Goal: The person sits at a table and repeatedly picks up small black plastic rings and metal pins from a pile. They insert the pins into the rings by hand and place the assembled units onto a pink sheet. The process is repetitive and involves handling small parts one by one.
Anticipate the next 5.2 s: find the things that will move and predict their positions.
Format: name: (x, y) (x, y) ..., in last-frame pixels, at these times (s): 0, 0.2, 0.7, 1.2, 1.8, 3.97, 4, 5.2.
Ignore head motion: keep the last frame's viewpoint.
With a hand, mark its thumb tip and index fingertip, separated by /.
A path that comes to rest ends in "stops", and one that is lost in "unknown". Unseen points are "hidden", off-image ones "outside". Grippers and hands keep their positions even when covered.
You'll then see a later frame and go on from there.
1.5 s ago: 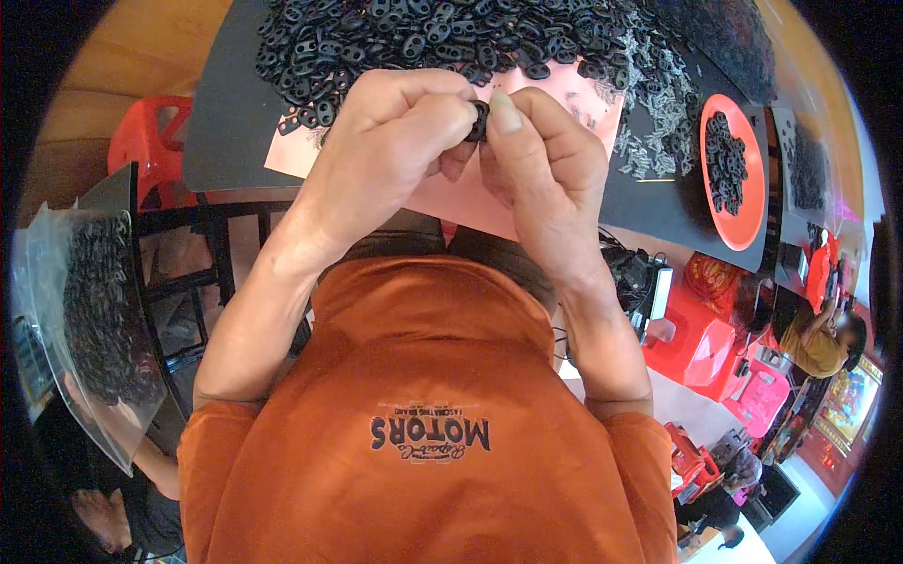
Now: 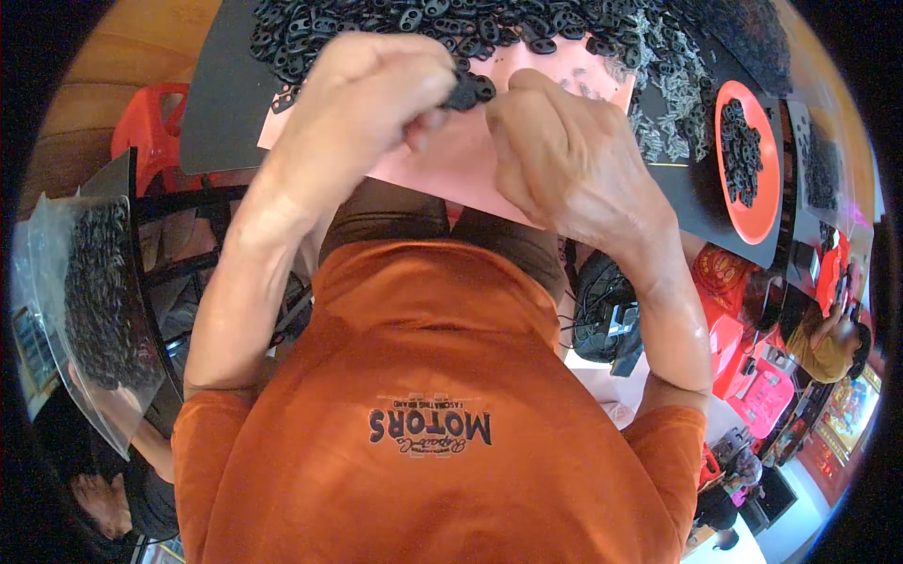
black oval plastic ring: (461, 92) (479, 102) (496, 122) (506, 149) (502, 140) (516, 137) (518, 139) (738, 105)
left hand: (441, 73)/(425, 118) (475, 92)/(466, 129) (494, 116)/(469, 138) (503, 110)/(481, 147) (482, 121)/(450, 153) (498, 123)/(477, 157) (499, 124)/(476, 157) (497, 129)/(467, 142)
right hand: (507, 135)/(512, 122) (514, 124)/(524, 121) (496, 154)/(517, 106) (478, 189)/(523, 149) (497, 171)/(517, 125) (528, 153)/(531, 125) (537, 149)/(538, 124) (733, 129)/(728, 121)

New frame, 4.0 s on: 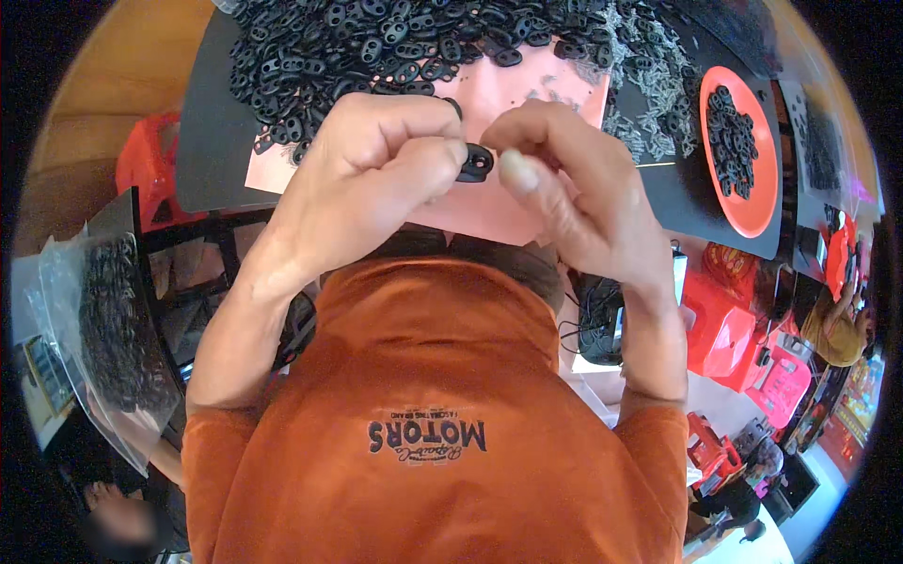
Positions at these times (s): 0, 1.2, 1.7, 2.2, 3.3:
black oval plastic ring: (474, 164) (720, 91) hidden hidden hidden
black oval plastic ring: (506, 56) (506, 56) (506, 56) (514, 70) (459, 138)
left hand: (452, 152)/(435, 186) (459, 153)/(433, 168) (456, 176)/(427, 188) (452, 172)/(424, 184) (448, 154)/(434, 154)
right hand: (494, 172)/(496, 144) (717, 117)/(712, 108) (542, 86)/(546, 67) (525, 80)/(526, 59) (481, 151)/(496, 143)

